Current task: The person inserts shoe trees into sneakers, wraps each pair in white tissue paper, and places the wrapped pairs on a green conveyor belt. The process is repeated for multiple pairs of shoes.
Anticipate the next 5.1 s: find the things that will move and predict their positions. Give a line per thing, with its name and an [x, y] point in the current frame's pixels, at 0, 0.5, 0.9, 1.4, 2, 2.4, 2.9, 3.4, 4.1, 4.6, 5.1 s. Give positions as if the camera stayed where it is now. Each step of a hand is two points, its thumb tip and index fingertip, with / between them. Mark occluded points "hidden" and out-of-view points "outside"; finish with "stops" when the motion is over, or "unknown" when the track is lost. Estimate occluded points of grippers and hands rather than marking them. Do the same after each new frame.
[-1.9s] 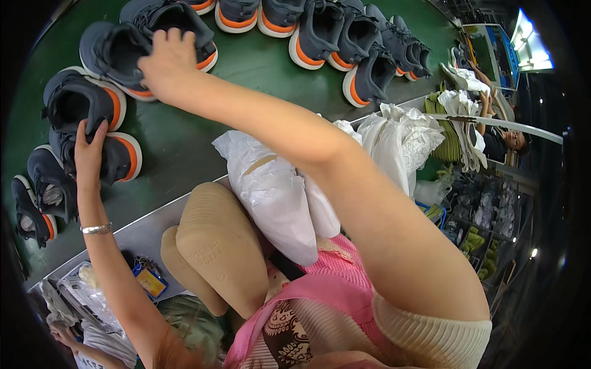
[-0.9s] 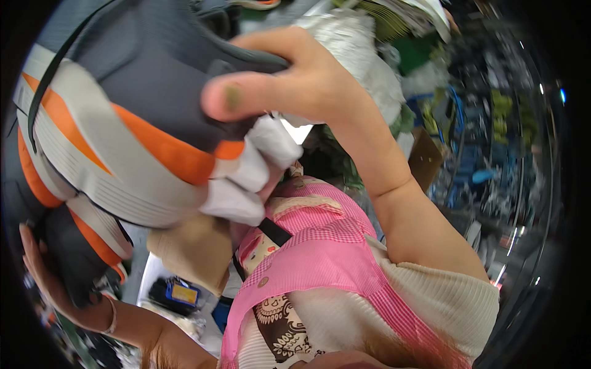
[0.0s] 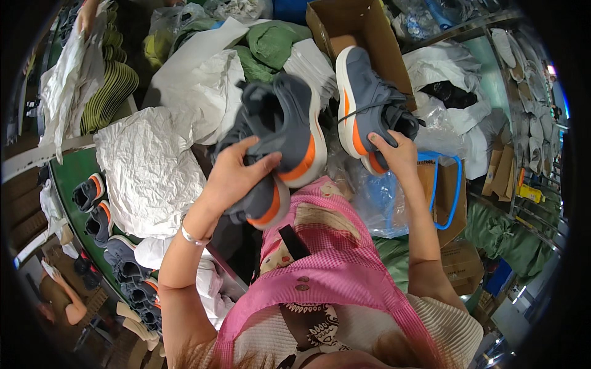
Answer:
pair of gray and orange sneakers: [272, 143] [283, 74] [276, 76] [260, 92] stops
pair of gray and orange sneakers: [374, 106] [343, 98] [342, 99] [309, 108] stops
gray and orange sneaker: [160, 329] [160, 329] [160, 329] [160, 329] [173, 314] [181, 317] [158, 298] [167, 294] [172, 293] [173, 290] [168, 309]
gray and orange sneaker: [156, 320] [156, 320] [156, 320] [156, 320] [167, 302] [173, 303] [147, 285] [157, 299] stops
pair of gray and orange sneakers: [131, 276] [131, 276] [131, 276] [131, 276] [138, 256] [127, 229] [94, 201] [106, 234] stops
left hand: [278, 158]/[268, 151] [289, 123]/[290, 108] [284, 129]/[284, 110] [180, 308]/[168, 305] [161, 310]/[165, 313] [172, 312]/[172, 313] [159, 283]/[164, 287] [161, 302]/[160, 300] [162, 303]/[163, 296] [162, 302]/[163, 298] [252, 360]/[251, 356]
right hand: [372, 137]/[380, 139] [320, 125]/[332, 122] [332, 132]/[344, 117] [168, 201]/[159, 197] [139, 266]/[142, 255] [124, 239]/[121, 228] [88, 211]/[83, 199] [155, 304]/[152, 300] [158, 302]/[158, 299] [157, 300]/[157, 298] [161, 312]/[159, 315]

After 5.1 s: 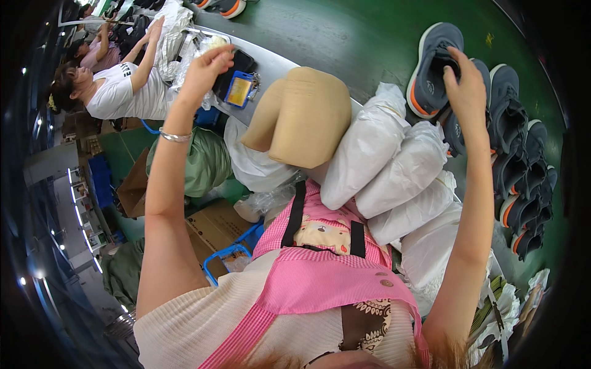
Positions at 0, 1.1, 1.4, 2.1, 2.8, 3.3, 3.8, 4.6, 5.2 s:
gray and orange sneaker: [434, 70] [427, 69] [427, 69] [427, 69] [430, 58] [424, 49] [402, 22] stops
gray and orange sneaker: [462, 115] [462, 115] [462, 115] [462, 115] [458, 99] [447, 66] [426, 40] stops
tan cardboard shoe tree: [309, 118] [319, 126] [314, 125] [315, 120] [403, 169] [462, 317] [474, 294] [502, 288] [499, 296]
white tissue paper sheet: hidden hidden hidden [463, 283] [463, 283] [463, 283] [453, 269] [487, 292] [496, 354]
left hand: [226, 53]/[233, 48] [282, 96]/[285, 97] [280, 89]/[287, 87] [283, 81]/[294, 84] [440, 81]/[425, 75] [491, 89]/[478, 67] [467, 286]/[458, 270] [491, 271]/[488, 255] [516, 277]/[508, 277]
right hand: [449, 68]/[450, 48] [268, 112]/[272, 98] [266, 102]/[273, 89] [270, 95]/[276, 86] [383, 128]/[398, 125] [463, 306]/[463, 300] [467, 263]/[475, 261] [519, 288]/[521, 286] unknown

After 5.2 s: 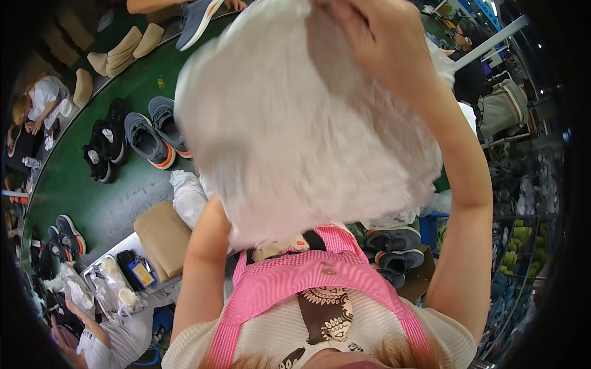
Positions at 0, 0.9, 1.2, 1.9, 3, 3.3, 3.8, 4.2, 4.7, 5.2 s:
gray and orange sneaker: [148, 140] [148, 140] [148, 140] [148, 140] [148, 140] [148, 140] [125, 154] [124, 154] [116, 160] [122, 160]
pair of black sneakers: [106, 140] [106, 140] [106, 140] [106, 140] [106, 140] [106, 140] [106, 140] [106, 140] [95, 176] [87, 182]
tan cardboard shoe tree: [302, 130] [315, 133] [308, 142] [308, 117] [289, 157] [202, 174] [149, 165] [146, 164] [148, 166] [172, 159]
white tissue paper sheet: [305, 129] [319, 138] [317, 154] [313, 115] [291, 157] [199, 176] [142, 167] [140, 165] [141, 166] [163, 159]
left hand: [304, 103]/[314, 110] [271, 96]/[274, 84] [279, 85]/[294, 81] [273, 92]/[278, 76] [267, 138]/[250, 130] [162, 163]/[167, 158] [129, 162]/[110, 154] [119, 153]/[111, 141] [103, 175]/[93, 173] [138, 150]/[132, 156]
right hand: [326, 13]/outside [314, 104]/[339, 69] [337, 103]/[318, 86] [316, 154]/[318, 139] [310, 139]/[300, 146] [238, 165]/[230, 139] [163, 171]/[161, 140] [153, 166]/[161, 138] [156, 168]/[164, 140] [183, 163]/[191, 133]

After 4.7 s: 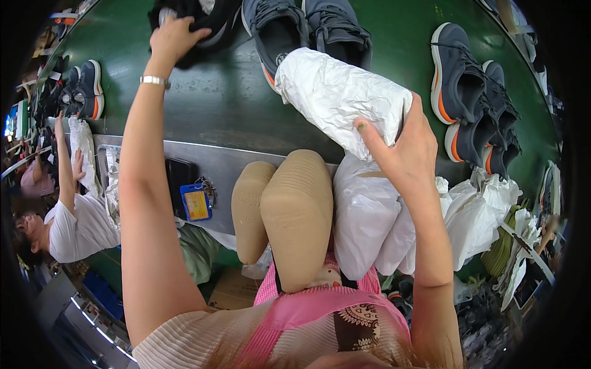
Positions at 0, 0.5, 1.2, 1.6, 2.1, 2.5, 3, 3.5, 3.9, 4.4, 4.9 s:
gray and orange sneaker: [275, 37] [273, 37] [366, 61] [344, 60] [337, 64] [335, 61] [342, 93] [328, 68] [318, 66] stops
pair of black sneakers: [192, 28] [172, 34] stops
tan cardboard shoe tree: [342, 100] [403, 145] [407, 162] [377, 93] [359, 80] hidden hidden hidden hidden hidden hidden
white tissue paper sheet: [342, 100] [406, 146] [412, 166] [378, 95] [361, 78] [357, 77] [351, 76] [344, 74] stops
tan cardboard shoe tree: [297, 220] [297, 220] [297, 220] [297, 220] [297, 220] [297, 220] [297, 220] [297, 220] [304, 220] [316, 233] [401, 248]
left hand: [205, 32]/[186, 20] [307, 42]/[281, 37] [347, 92]/[363, 69] [342, 69]/[340, 51] [338, 61]/[336, 46] [327, 45]/[327, 27] [332, 43]/[328, 24] [315, 87]/[311, 67] [289, 174]/[307, 152] [276, 136]/[290, 122] [378, 247]/[394, 222]
right hand: [362, 124]/[400, 94] [422, 177]/[454, 147] [430, 191]/[462, 171] [373, 112]/[407, 95] [349, 90]/[376, 88] [350, 59]/[351, 59] [350, 55]/[352, 56] [338, 108]/[342, 100] [261, 199]/[273, 181] [269, 222]/[281, 192] [479, 245]/[483, 238]

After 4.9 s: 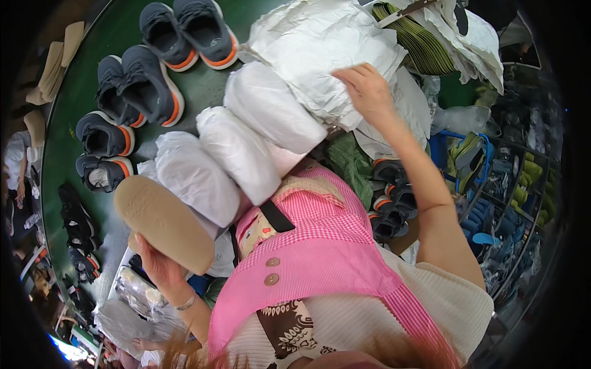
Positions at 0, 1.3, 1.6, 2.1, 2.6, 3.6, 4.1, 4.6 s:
tan cardboard shoe tree: [164, 224] [245, 151] [287, 86] [300, 77] [285, 75] [262, 63] outside hidden
white tissue paper sheet: [323, 55] [356, 42] [341, 50] [338, 58] [339, 58] [375, 25] [343, 220] [343, 84]
left hand: [139, 241]/[141, 219] [211, 159]/[221, 144] [250, 76]/[261, 71] [275, 54]/[281, 57] [249, 60]/[258, 61] [226, 47]/[238, 44] unknown
right hand: [345, 87]/[336, 77] [332, 21]/[326, 26] outside [332, 81]/[329, 59] [322, 71]/[321, 67] [392, 43]/[389, 45] [425, 258]/[415, 238] outside

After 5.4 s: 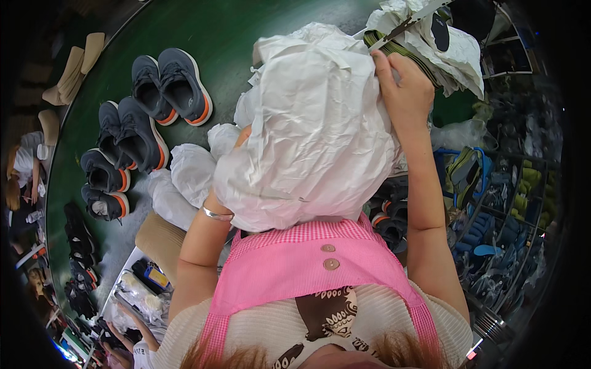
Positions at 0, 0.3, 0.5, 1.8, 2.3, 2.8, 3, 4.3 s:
tan cardboard shoe tree: hidden [318, 103] [308, 135] [293, 89] [258, 38] [279, 54] [294, 63] [229, 108]
white tissue paper sheet: [309, 129] [327, 125] [308, 135] [296, 98] [254, 38] [275, 54] [290, 63] [229, 108]
left hand: [265, 145]/[281, 133] [305, 125]/[320, 101] [303, 120]/[311, 95] [240, 27]/[252, 21] [222, 4]/outside [274, 62]/[256, 31] [288, 56]/[278, 39] [172, 90]/[167, 90]
right hand: [373, 59]/[384, 66] [351, 96]/[366, 60] [300, 109]/[345, 61] [293, 90]/[324, 42] [307, 76]/[315, 57] [353, 86]/[316, 78] [346, 53]/[306, 56] [257, 122]/[249, 88]

